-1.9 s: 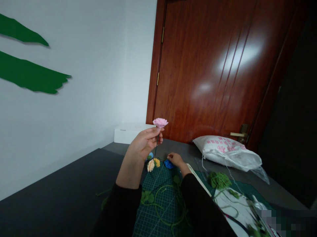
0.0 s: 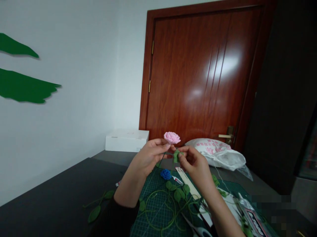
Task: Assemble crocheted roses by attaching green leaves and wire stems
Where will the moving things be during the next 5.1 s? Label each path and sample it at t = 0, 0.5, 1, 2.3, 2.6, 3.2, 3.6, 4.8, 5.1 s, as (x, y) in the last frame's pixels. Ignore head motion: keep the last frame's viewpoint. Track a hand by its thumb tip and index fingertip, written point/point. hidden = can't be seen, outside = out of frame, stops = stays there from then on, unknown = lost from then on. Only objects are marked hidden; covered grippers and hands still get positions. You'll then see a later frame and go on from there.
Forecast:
pink crocheted rose on wire stem: (172, 138) (183, 148) (170, 136) (196, 140) (195, 141) (196, 142) (198, 142) (235, 145) (237, 147)
green crocheted sepal with yarn tail: (177, 155) (180, 161) (175, 158) (186, 155) (179, 157) (180, 152) (181, 154) (182, 154) (184, 155)
left hand: (173, 146)/(174, 145) (182, 154)/(182, 152) (173, 146)/(172, 146) (188, 152)/(186, 155) (177, 142)/(175, 144) (173, 143)/(171, 144) (185, 154)/(179, 148) (183, 154)/(182, 149) (185, 155)/(184, 151)
right hand: (178, 155)/(179, 152) (182, 153)/(182, 156) (179, 157)/(179, 155) (192, 147)/(190, 150) (191, 147)/(192, 154) (183, 150)/(185, 152) (184, 151)/(184, 155) (212, 146)/(209, 149) (212, 147)/(210, 149)

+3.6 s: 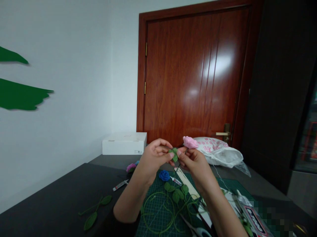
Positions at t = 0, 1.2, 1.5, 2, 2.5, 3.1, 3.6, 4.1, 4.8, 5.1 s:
pink crocheted rose on wire stem: (190, 142) (223, 143) (225, 145) (230, 149) (232, 151) (226, 174) (227, 181) (243, 179) (246, 184) (244, 185)
right hand: (176, 152)/(177, 156) (202, 145)/(199, 148) (202, 146)/(199, 148) (202, 147)/(200, 149) (203, 147)/(200, 149) (194, 158)/(193, 161) (194, 162)/(191, 165) (191, 157)/(188, 158) (192, 159)/(192, 163) (191, 158)/(190, 162)

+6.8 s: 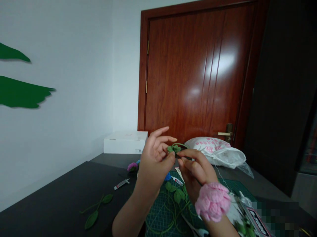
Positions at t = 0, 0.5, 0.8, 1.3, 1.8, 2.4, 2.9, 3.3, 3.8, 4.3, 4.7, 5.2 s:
pink crocheted rose on wire stem: (213, 201) (225, 192) (230, 180) (238, 170) (244, 185) (246, 185) (245, 200) (238, 196) (233, 191) (222, 206) (223, 223) (196, 160)
green crocheted sepal with yarn tail: (174, 149) (173, 150) (172, 151) (171, 152) (172, 149) (172, 148) (173, 149) (171, 148) (171, 146) (174, 151) (177, 151) (181, 154)
left hand: (177, 154)/(168, 131) (174, 149)/(167, 138) (174, 150)/(166, 141) (174, 154)/(168, 144) (175, 151)/(169, 143) (175, 151)/(169, 143) (177, 153)/(170, 144) (176, 153)/(171, 143) (175, 151)/(171, 143) (175, 154)/(173, 145) (175, 155)/(176, 151) (177, 163)/(183, 164)
right hand: (180, 160)/(177, 164) (185, 159)/(182, 163) (187, 157)/(183, 159) (196, 153)/(191, 158) (193, 158)/(188, 162) (193, 157)/(186, 158) (189, 160)/(185, 162) (186, 158)/(182, 161) (186, 158)/(183, 164) (184, 160)/(178, 159) (187, 166)/(184, 170) (187, 152)/(181, 152)

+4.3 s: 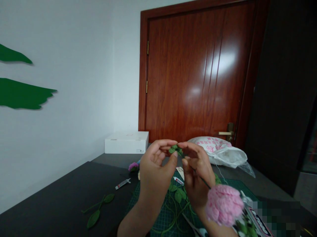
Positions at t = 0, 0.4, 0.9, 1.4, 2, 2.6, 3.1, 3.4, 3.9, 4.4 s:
pink crocheted rose on wire stem: (224, 205) (225, 221) (198, 160) (195, 155) (208, 157) (215, 163) (211, 152) (205, 152) (197, 151) (196, 151)
green crocheted sepal with yarn tail: (175, 150) (178, 151) (183, 153) (185, 154) (184, 151) (183, 150) (188, 151) (188, 153) (177, 159) (184, 164)
left hand: (176, 154)/(174, 144) (177, 155)/(178, 150) (179, 162)/(185, 163) (181, 168)/(189, 165) (179, 162)/(188, 165) (180, 164)/(188, 162) (184, 163)/(194, 165) (183, 159)/(184, 156) (181, 160)/(186, 160) (182, 159)/(187, 158)
right hand: (185, 160)/(179, 158) (189, 165)/(186, 170) (188, 151)/(182, 152) (184, 155)/(181, 152) (192, 153)/(192, 156) (192, 149)/(191, 155) (193, 148)/(195, 158) (191, 149)/(193, 160) (185, 149)/(189, 163) (186, 150)/(191, 163)

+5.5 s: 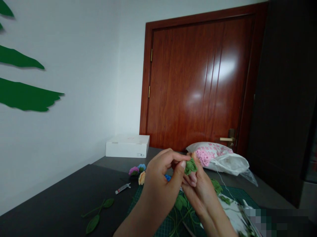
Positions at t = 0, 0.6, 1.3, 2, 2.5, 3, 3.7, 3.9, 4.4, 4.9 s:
pink crocheted rose on wire stem: (203, 157) (197, 156) (197, 154) (199, 161) (198, 159) (197, 161) (251, 182) (258, 188) (243, 166) (269, 177)
green crocheted sepal with yarn tail: (190, 167) (191, 161) (192, 163) (193, 163) (192, 164) (192, 165) (189, 158) (188, 159) (188, 162) (187, 156)
left hand: (182, 163)/(190, 162) (188, 165)/(188, 161) (190, 167)/(186, 165) (191, 166)/(188, 166) (191, 167)/(186, 168) (191, 167)/(185, 169) (187, 162)/(193, 154) (185, 162)/(190, 158) (198, 162)/(194, 167) (190, 157)/(191, 156)
right hand: (197, 152)/(194, 178) (191, 151)/(194, 174) (190, 158)/(191, 163) (189, 159)/(191, 168) (190, 156)/(188, 167) (188, 156)/(188, 167) (201, 156)/(200, 172) (200, 156)/(200, 174) (198, 153)/(200, 169) (211, 153)/(208, 168)

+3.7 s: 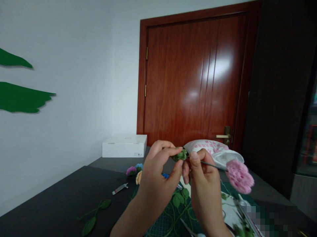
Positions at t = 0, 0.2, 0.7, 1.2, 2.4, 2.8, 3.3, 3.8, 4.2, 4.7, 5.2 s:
pink crocheted rose on wire stem: (240, 176) (246, 182) (233, 161) (255, 170) (259, 176) (258, 173) (262, 172) (278, 195) (267, 178) (251, 165) (255, 165)
left hand: (178, 160)/(184, 151) (177, 159)/(182, 155) (188, 159)/(185, 164) (181, 155)/(183, 153) (184, 156)/(183, 155) (183, 156)/(185, 158) (182, 157)/(183, 157) (184, 156)/(182, 156) (184, 156)/(184, 156) (181, 156)/(180, 155) (183, 157)/(182, 158)
right hand: (192, 153)/(192, 168) (191, 153)/(192, 170) (190, 150)/(192, 165) (202, 149)/(199, 165) (198, 152)/(196, 165) (198, 153)/(195, 165) (197, 154)/(191, 160) (199, 154)/(191, 160) (198, 153)/(192, 159) stops

